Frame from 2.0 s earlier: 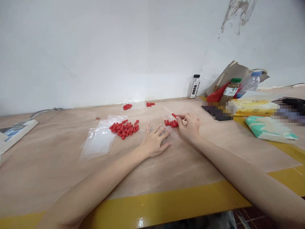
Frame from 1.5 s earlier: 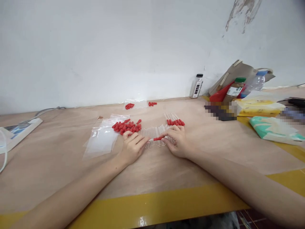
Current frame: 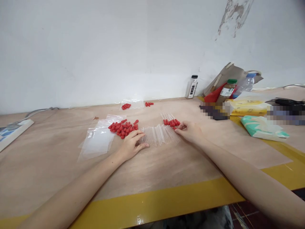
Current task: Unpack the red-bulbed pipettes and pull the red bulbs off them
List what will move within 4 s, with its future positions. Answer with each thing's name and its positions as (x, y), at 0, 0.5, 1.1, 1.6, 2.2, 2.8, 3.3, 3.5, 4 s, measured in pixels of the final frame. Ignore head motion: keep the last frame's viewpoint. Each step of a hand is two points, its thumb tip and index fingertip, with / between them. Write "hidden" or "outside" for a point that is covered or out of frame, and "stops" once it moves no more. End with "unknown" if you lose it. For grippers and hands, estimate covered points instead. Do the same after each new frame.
red pipette bulb: hidden (175, 123) (157, 135) (155, 143) (169, 133) (175, 130) (175, 131) (175, 131) hidden
clear pipette tube: hidden hidden (148, 133) (148, 144) (138, 137) (138, 133) hidden hidden hidden
red pipette bulb: hidden hidden hidden hidden hidden hidden hidden (178, 122) (169, 119)
left hand: (148, 145)/(146, 136) (144, 142)/(143, 134) (144, 138)/(148, 133) (145, 143)/(146, 143) (135, 140)/(139, 138) (137, 133)/(138, 132) (148, 155)/(144, 127) (147, 149)/(147, 131) (139, 137)/(140, 124)
right hand: (177, 130)/(179, 131) (172, 124)/(173, 123) (162, 135)/(159, 134) (157, 143)/(156, 143) (170, 134)/(167, 133) (178, 128)/(179, 130) (177, 120)/(179, 119) (174, 122)/(176, 121) (173, 122)/(169, 119)

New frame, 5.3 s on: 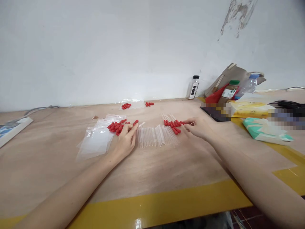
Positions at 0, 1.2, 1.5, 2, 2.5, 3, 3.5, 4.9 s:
red pipette bulb: hidden (177, 122) (161, 130) (158, 142) (177, 120) (179, 128) hidden hidden
clear pipette tube: hidden (172, 116) (151, 131) (149, 143) (135, 130) (137, 133) hidden hidden
left hand: (135, 132)/(141, 125) (138, 134)/(141, 127) (141, 138)/(144, 130) (143, 141)/(144, 142) (128, 134)/(133, 131) (133, 135)/(135, 133) (137, 135)/(138, 133) (146, 144)/(145, 145)
right hand: (184, 125)/(181, 124) (179, 120)/(179, 122) (165, 131)/(163, 131) (159, 141)/(161, 142) (178, 122)/(175, 122) (174, 129)/(176, 130) (180, 120)/(181, 122) (158, 144)/(159, 146)

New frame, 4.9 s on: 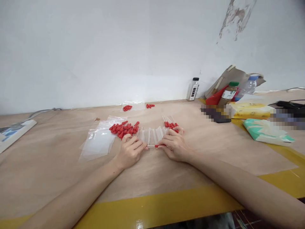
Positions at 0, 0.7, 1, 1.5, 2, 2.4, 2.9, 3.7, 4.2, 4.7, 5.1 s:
red pipette bulb: (157, 146) (183, 126) hidden hidden hidden hidden hidden hidden hidden hidden hidden
clear pipette tube: (151, 146) (139, 131) hidden hidden hidden hidden hidden hidden hidden hidden hidden
red pipette bulb: hidden hidden hidden hidden (177, 121) (178, 117) (156, 143) (178, 121) stops
clear pipette tube: hidden hidden hidden hidden (173, 116) (176, 107) (149, 142) (139, 127) (144, 135) hidden hidden
left hand: (147, 145)/(146, 146) (136, 134)/(138, 133) (140, 136)/(141, 134) (137, 137)/(139, 135) (137, 137)/(139, 134) (137, 138)/(139, 135) (143, 141)/(147, 140) (134, 133)/(139, 127) (145, 138)/(147, 137) (148, 155)/(151, 136) (148, 146)/(149, 131)
right hand: (159, 146)/(160, 147) (183, 128)/(185, 128) (183, 124)/(184, 126) (176, 123)/(179, 127) (178, 120)/(177, 124) (179, 114)/(180, 120) (158, 144)/(159, 144) (183, 119)/(181, 119) (177, 124)/(179, 126) (174, 124)/(178, 127) (172, 122)/(174, 126)

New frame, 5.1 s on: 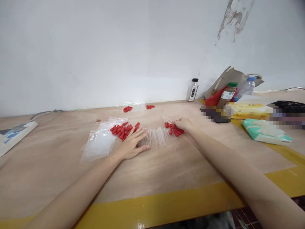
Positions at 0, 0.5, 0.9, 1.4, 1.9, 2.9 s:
red pipette bulb: (174, 123) (163, 141) (159, 147) (181, 121) (178, 127) hidden
clear pipette tube: (167, 119) (154, 141) (152, 147) (139, 129) (142, 135) hidden
left hand: (149, 147)/(150, 132) (148, 146)/(152, 138) (148, 148)/(149, 148) (135, 136)/(139, 128) (141, 136)/(144, 136) (146, 148)/(145, 134)
right hand: (172, 123)/(174, 127) (164, 142)/(161, 138) (161, 146)/(161, 146) (182, 121)/(178, 119) (181, 127)/(183, 128) (171, 124)/(176, 126)

